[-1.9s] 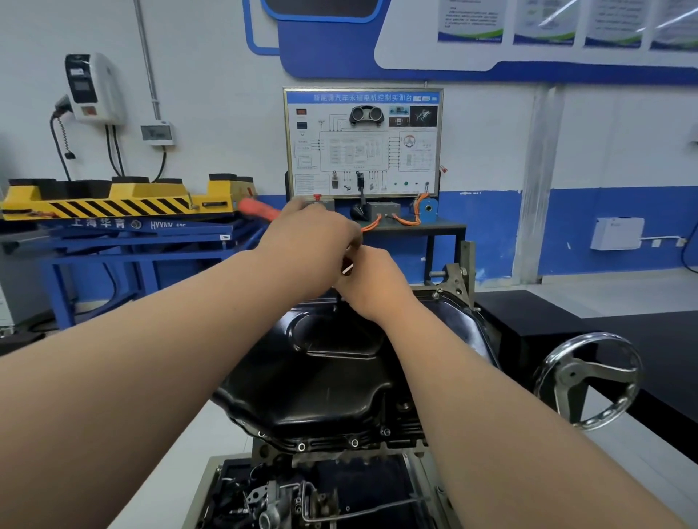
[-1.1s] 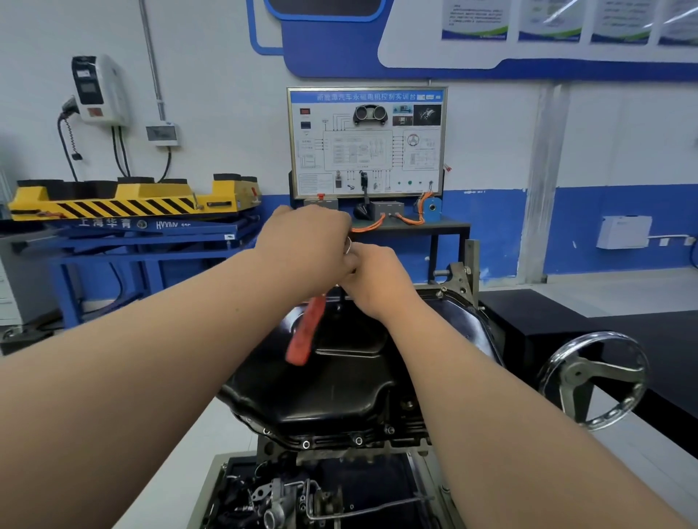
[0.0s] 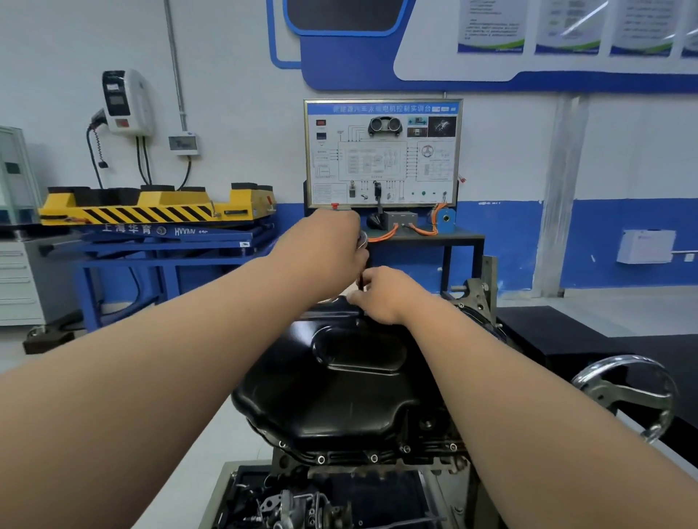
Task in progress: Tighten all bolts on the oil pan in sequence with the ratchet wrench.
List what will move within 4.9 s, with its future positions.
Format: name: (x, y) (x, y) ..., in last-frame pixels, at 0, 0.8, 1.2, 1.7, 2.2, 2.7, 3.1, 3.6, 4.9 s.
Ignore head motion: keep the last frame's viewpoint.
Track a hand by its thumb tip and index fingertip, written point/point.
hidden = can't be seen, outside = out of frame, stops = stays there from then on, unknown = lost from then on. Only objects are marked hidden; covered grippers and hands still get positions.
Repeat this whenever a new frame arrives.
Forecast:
ratchet wrench with red handle: (361, 244) (385, 233) (396, 238) (396, 240) (396, 253) (363, 240) (408, 265) (410, 264) (360, 242)
left hand: (364, 243)/(353, 238) (387, 230)/(378, 226) (398, 236)/(389, 234) (396, 241)/(388, 240) (396, 251)/(406, 239) (413, 259)/(435, 258) (404, 259)/(413, 255) (417, 268)/(388, 269) (392, 265)/(407, 266)
right hand: (346, 292)/(354, 289) (385, 285)/(389, 288) (387, 283)/(387, 288) (388, 284)/(391, 287) (381, 293)/(390, 297) (392, 285)/(397, 296) (397, 284)/(395, 295) (404, 286)/(404, 295) (392, 281)/(399, 289)

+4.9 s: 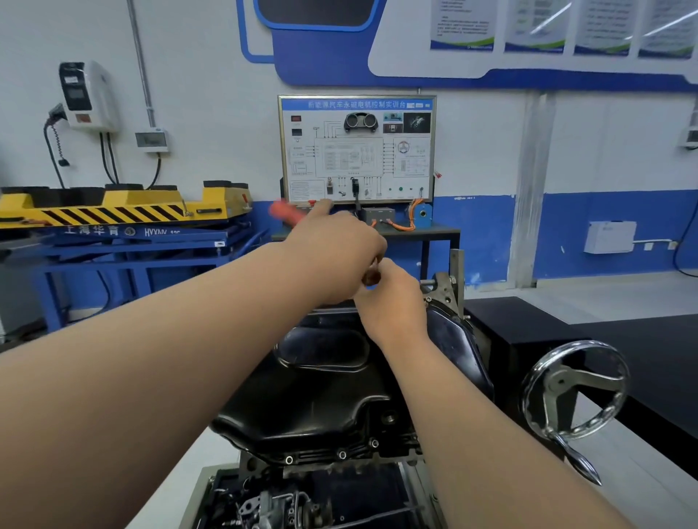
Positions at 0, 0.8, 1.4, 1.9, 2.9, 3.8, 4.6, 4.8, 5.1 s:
ratchet wrench with red handle: (322, 238) (322, 238) (331, 234) (332, 223) (361, 322) (313, 252) (342, 231) (336, 314) (336, 231)
left hand: (353, 261)/(369, 261) (365, 252)/(379, 249) (368, 257)/(373, 254) (343, 240)/(361, 243) (386, 273)/(341, 272) (355, 257)/(359, 261) (370, 259)/(375, 254) (376, 260)/(344, 266) (369, 252)/(368, 250)
right hand: (357, 276)/(363, 284) (360, 278)/(359, 280) (363, 281)/(362, 282) (355, 277)/(360, 274) (375, 285)/(370, 292) (359, 279)/(359, 284) (366, 277)/(366, 291) (371, 282)/(368, 290) (361, 276)/(360, 282)

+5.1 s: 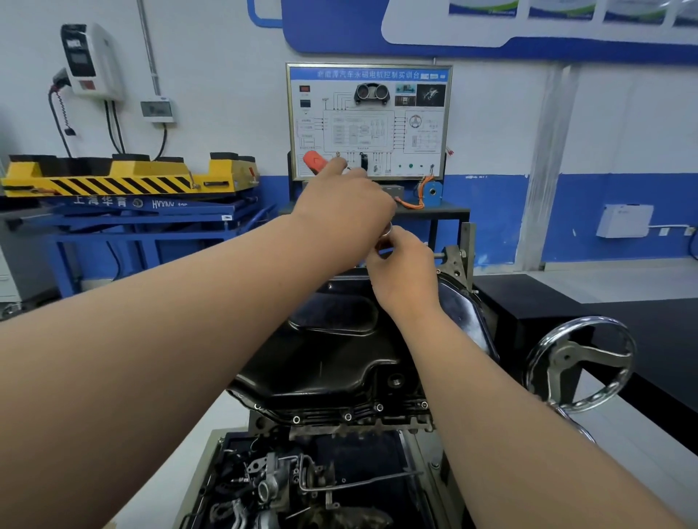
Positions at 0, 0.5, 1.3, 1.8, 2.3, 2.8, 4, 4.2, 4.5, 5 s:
ratchet wrench with red handle: (347, 196) (370, 186) (364, 188) (346, 198) (333, 222) (389, 286) (355, 277) (367, 183) (389, 233) (360, 191)
left hand: (381, 218)/(379, 217) (369, 221)/(388, 227) (374, 222)/(398, 221) (366, 220)/(382, 224) (373, 227)/(377, 233) (404, 238)/(362, 239) (392, 233)/(359, 234) (365, 219)/(387, 227) (389, 230)/(368, 228) (382, 222)/(396, 224)
right hand: (371, 243)/(369, 250) (375, 246)/(380, 256) (376, 246)/(375, 254) (372, 245)/(375, 254) (379, 250)/(380, 257) (390, 254)/(385, 257) (384, 251)/(381, 260) (368, 247)/(371, 251) (384, 252)/(381, 260) (381, 249)/(380, 262)

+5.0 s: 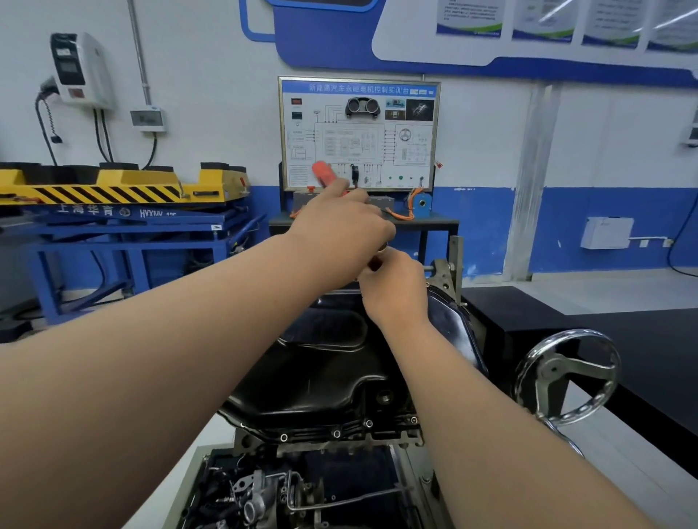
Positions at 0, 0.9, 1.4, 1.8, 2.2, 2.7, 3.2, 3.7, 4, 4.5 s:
ratchet wrench with red handle: (349, 205) (374, 246) (321, 233) (349, 204) (313, 249) (349, 300) (332, 299) (344, 210) (380, 251) (377, 245)
left hand: (371, 237)/(385, 238) (376, 243)/(357, 245) (372, 239)/(362, 236) (361, 235)/(383, 230) (363, 240)/(354, 250) (375, 245)/(348, 252) (375, 250)/(351, 252) (372, 243)/(380, 231) (372, 242)/(351, 250) (379, 246)/(357, 240)

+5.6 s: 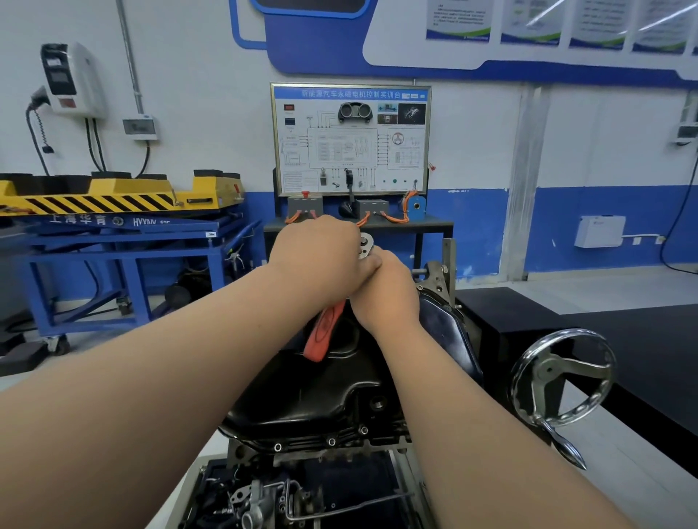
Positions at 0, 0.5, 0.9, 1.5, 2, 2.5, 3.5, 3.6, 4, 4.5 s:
ratchet wrench with red handle: (339, 300) (361, 242) (328, 294) (331, 296) (365, 244) (359, 247) (406, 230) (405, 228) (406, 231) (371, 235)
left hand: (380, 245)/(345, 247) (354, 245)/(339, 247) (373, 252)/(342, 245) (378, 242)/(351, 250) (369, 245)/(347, 244) (364, 251)/(343, 245) (415, 229)/(407, 222) (414, 227)/(405, 222) (410, 233)/(406, 223) (411, 239)/(415, 234)
right hand: (361, 269)/(360, 271) (353, 257)/(351, 264) (366, 265)/(361, 277) (371, 272)/(365, 279) (354, 260)/(352, 267) (358, 268)/(354, 276) (394, 247)/(405, 259) (393, 246)/(404, 258) (393, 251)/(405, 263) (394, 259)/(408, 273)

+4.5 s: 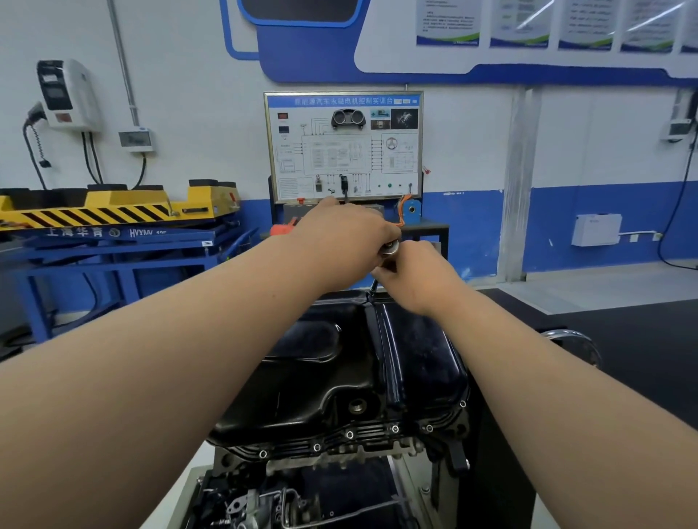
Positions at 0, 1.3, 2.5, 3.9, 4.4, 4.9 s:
ratchet wrench with red handle: (349, 242) (358, 288) (323, 250) (347, 220) (344, 223) (365, 208)
left hand: (386, 245)/(392, 240) (399, 245)/(376, 243) (367, 241)/(368, 237) (384, 235)/(383, 229) (378, 240)/(374, 239) (365, 241)/(387, 243)

